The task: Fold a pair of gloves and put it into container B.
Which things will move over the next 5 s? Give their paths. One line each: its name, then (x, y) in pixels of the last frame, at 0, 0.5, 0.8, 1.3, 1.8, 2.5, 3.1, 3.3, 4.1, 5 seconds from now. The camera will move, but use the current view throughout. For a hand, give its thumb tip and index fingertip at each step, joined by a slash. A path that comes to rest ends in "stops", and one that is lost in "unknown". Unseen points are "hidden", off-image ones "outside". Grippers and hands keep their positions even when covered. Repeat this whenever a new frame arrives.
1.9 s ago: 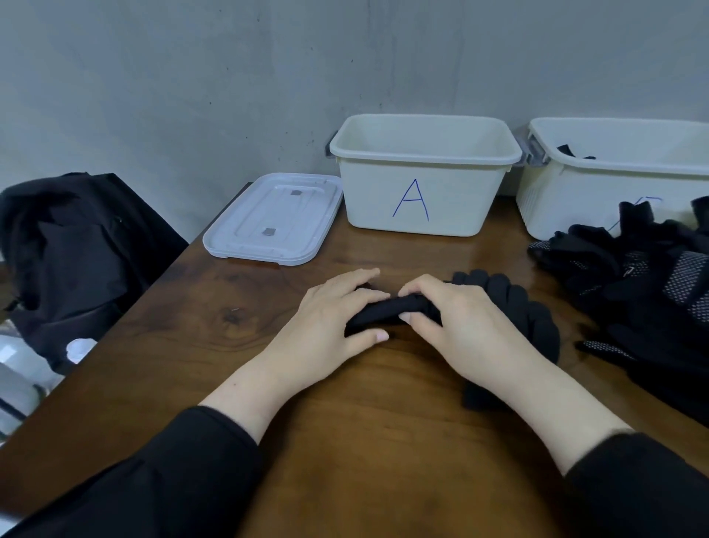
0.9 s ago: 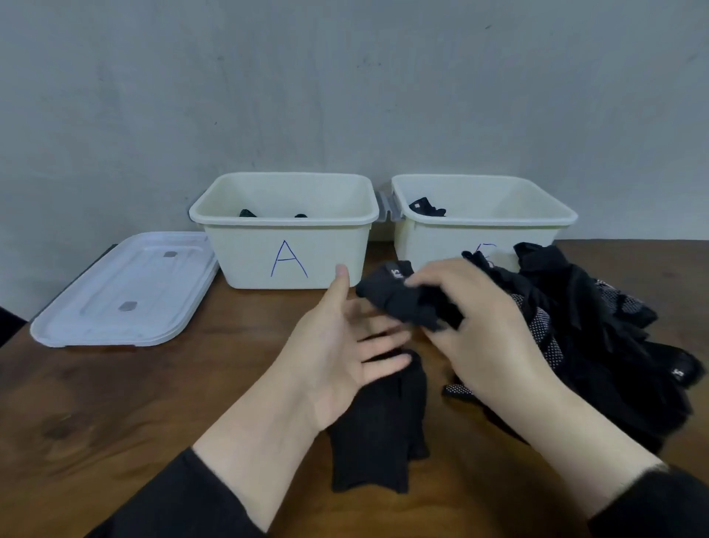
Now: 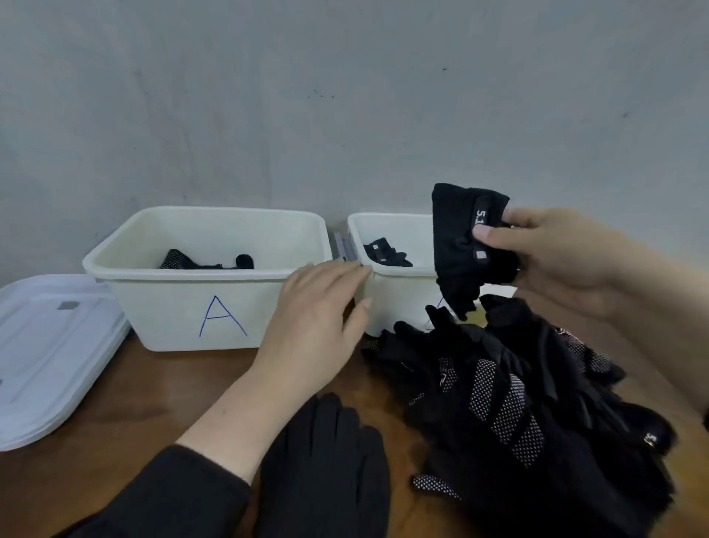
folded pair of black fingerless gloves: (470, 242) (389, 230) (387, 249) (386, 254) (388, 250) stops
black fingerless 5.11 glove: hidden hidden hidden hidden hidden hidden (561, 381) (566, 387) (639, 295) (364, 392)
left hand: (365, 297)/(365, 267) (388, 289)/(383, 241) (388, 291)/(383, 238) (388, 292)/(384, 237) (388, 292)/(385, 238) (450, 346)/(451, 325) (557, 487)/(540, 407) (560, 492)/(537, 413) (562, 349)/(510, 272) (305, 420)/(337, 425)
right hand: (475, 234)/(461, 230) (392, 224)/(399, 227) (384, 249)/(406, 244) (394, 265)/(387, 256) (383, 229)/(383, 241) (513, 329)/(504, 326) (566, 439)/(570, 386) (569, 410)/(563, 395) (708, 271)/(692, 302) (396, 349)/(360, 359)

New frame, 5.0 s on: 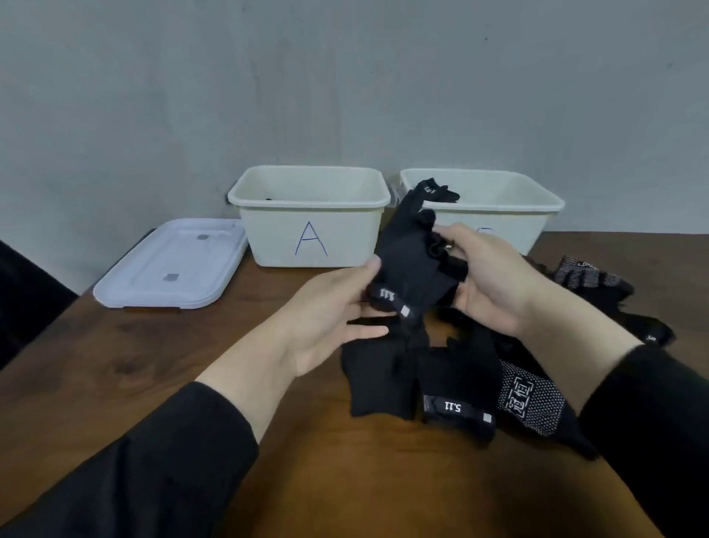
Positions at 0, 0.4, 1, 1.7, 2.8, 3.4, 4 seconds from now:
black fingerless 5.11 glove: (412, 257) (287, 281) (247, 339) (244, 360) stops
black fingerless 5.11 glove: (459, 386) (459, 386) (459, 386) (465, 387) (287, 290) (243, 230) (254, 334)
left hand: (377, 263)/(394, 283) (255, 302)/(263, 272) (257, 376)/(260, 347) (457, 415)/(456, 368) (250, 281)/(261, 284) (182, 300)/(192, 296) (229, 340)/(227, 309)
right hand: (433, 229)/(410, 240) (328, 284)/(309, 263) (266, 378)/(258, 378) (467, 445)/(461, 402) (313, 238)/(310, 252) (255, 224)/(253, 225) (240, 388)/(245, 366)

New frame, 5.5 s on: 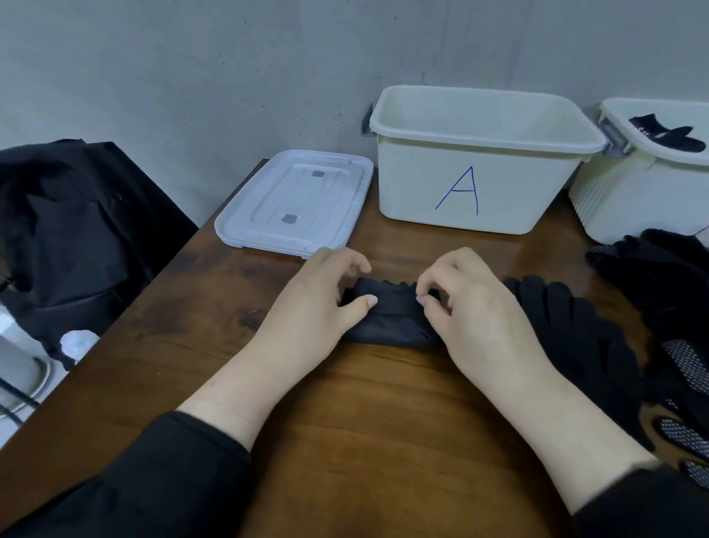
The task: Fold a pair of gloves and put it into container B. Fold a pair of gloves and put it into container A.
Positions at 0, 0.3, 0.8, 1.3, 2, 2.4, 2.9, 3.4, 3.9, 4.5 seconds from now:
black fingerless 5.11 glove: (390, 317) (391, 311) (410, 285) (487, 278) outside outside (671, 133) (651, 140) (663, 132) (672, 128)
black fingerless 5.11 glove: (390, 311) (391, 307) (410, 283) (492, 275) outside outside (673, 129) (651, 140) (663, 131) (672, 128)
left hand: (372, 298)/(371, 276) (372, 294)/(381, 282) (399, 290)/(398, 267) (481, 261)/(468, 238) (679, 168)/(655, 157) (684, 194)/(678, 123) (662, 208)/(663, 137) (661, 208)/(666, 135) (666, 204)/(673, 131) outside
right hand: (426, 296)/(419, 293) (401, 332)/(399, 288) (433, 277)/(435, 263) (525, 289)/(516, 269) outside outside (679, 118)/(669, 110) (639, 157)/(625, 159) (647, 120)/(636, 116) outside

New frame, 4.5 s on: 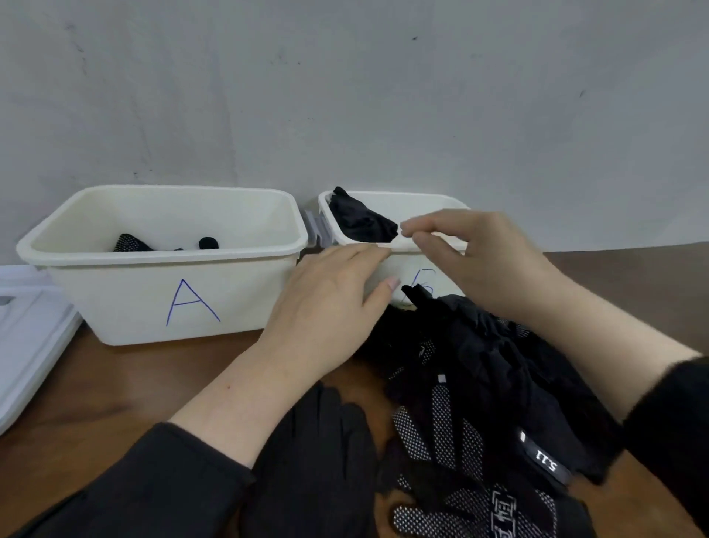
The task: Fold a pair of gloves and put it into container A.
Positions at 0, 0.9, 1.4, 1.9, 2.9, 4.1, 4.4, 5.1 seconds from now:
black knit glove with white dots: (440, 438) (448, 444) (451, 438) (220, 430) (151, 398) (132, 419) outside (85, 408)
black knit glove with white dots: (312, 466) (312, 466) (312, 466) (312, 466) (312, 466) (295, 430) (177, 387) outside
left hand: (394, 276)/(387, 250) (466, 485)/(435, 419) (428, 441)/(437, 434) (161, 397)/(165, 387) (59, 412)/(86, 436) (24, 419)/(56, 447) outside outside
right hand: (420, 230)/(403, 233) (494, 454)/(486, 441) (500, 447)/(503, 430) (321, 431)/(302, 421) (358, 408)/(339, 419) (292, 400)/(299, 427) (157, 323)/(165, 339) (84, 338)/(95, 350)

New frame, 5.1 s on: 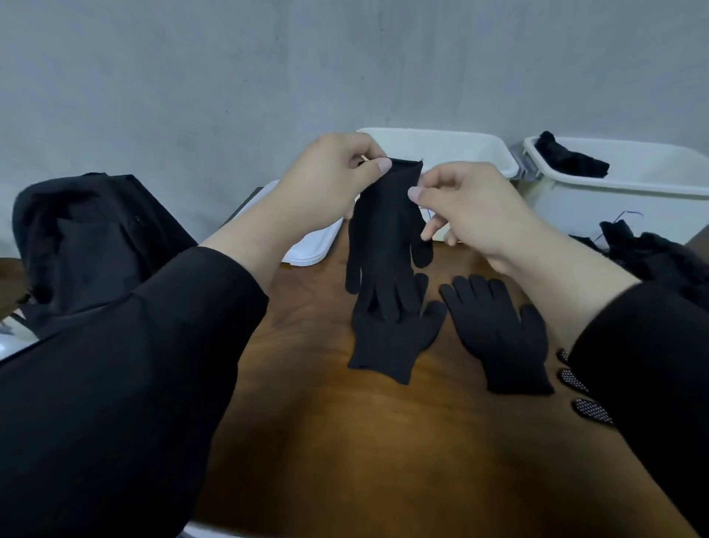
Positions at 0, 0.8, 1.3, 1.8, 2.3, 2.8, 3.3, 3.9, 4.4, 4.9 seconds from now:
black knit glove with white dots: (387, 238) (391, 301) (386, 311) (389, 310) (388, 313) (391, 312) (390, 312) (389, 305) (389, 295) (397, 270)
black knit glove with white dots: (392, 331) (392, 331) (392, 331) (388, 345) (389, 329) (390, 315) (390, 312) (389, 307) (389, 294) (397, 269)
left hand: (380, 159)/(377, 175) (379, 335)/(376, 327) (366, 350)/(371, 346) (383, 378)/(387, 340) (376, 331)/(370, 338) (370, 286)/(371, 265) (389, 323)/(392, 295) (377, 317)/(382, 311) (375, 285)/(378, 281) (372, 264)/(365, 267)
right hand: (413, 190)/(415, 197) (410, 337)/(405, 330) (400, 355)/(393, 345) (405, 351)/(403, 351) (406, 340)/(409, 346) (401, 285)/(420, 303) (392, 325)/(380, 301) (406, 317)/(394, 312) (403, 286)/(399, 286) (417, 280)/(408, 259)

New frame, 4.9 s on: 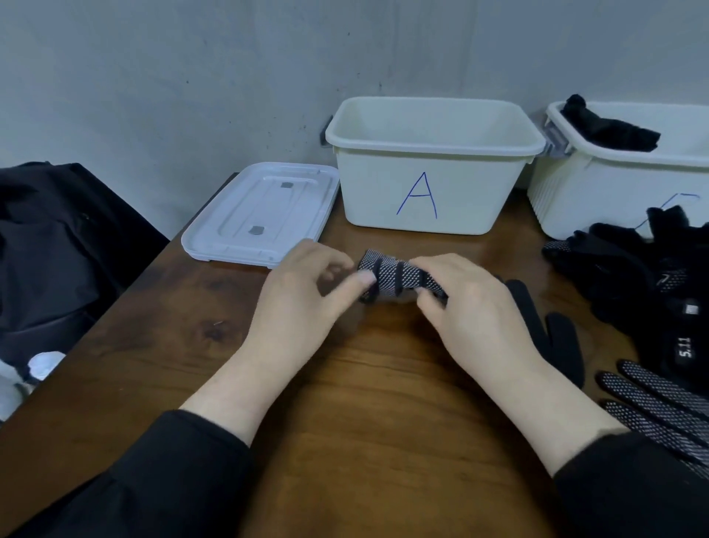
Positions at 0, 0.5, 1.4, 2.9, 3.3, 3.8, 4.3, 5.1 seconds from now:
black knit glove with white dots: (397, 276) (397, 255) (487, 66) (375, 133) stops
black knit glove with white dots: (397, 276) (397, 255) (487, 67) (375, 133) stops
black knit glove with white dots: (662, 413) (662, 413) (662, 413) (662, 413) (662, 413) outside outside outside
left hand: (365, 273)/(356, 275) (391, 240)/(398, 242) (354, 146)/(352, 124) (433, 163)/(437, 167) (507, 335)/(500, 296) (574, 447)/(564, 385) (632, 442)/(614, 357) (647, 367)/(638, 321)
right hand: (421, 288)/(410, 261) (405, 274)/(405, 245) (484, 58)/(481, 76) (452, 56)/(451, 106) (525, 389)/(511, 356) outside/(697, 460) outside outside

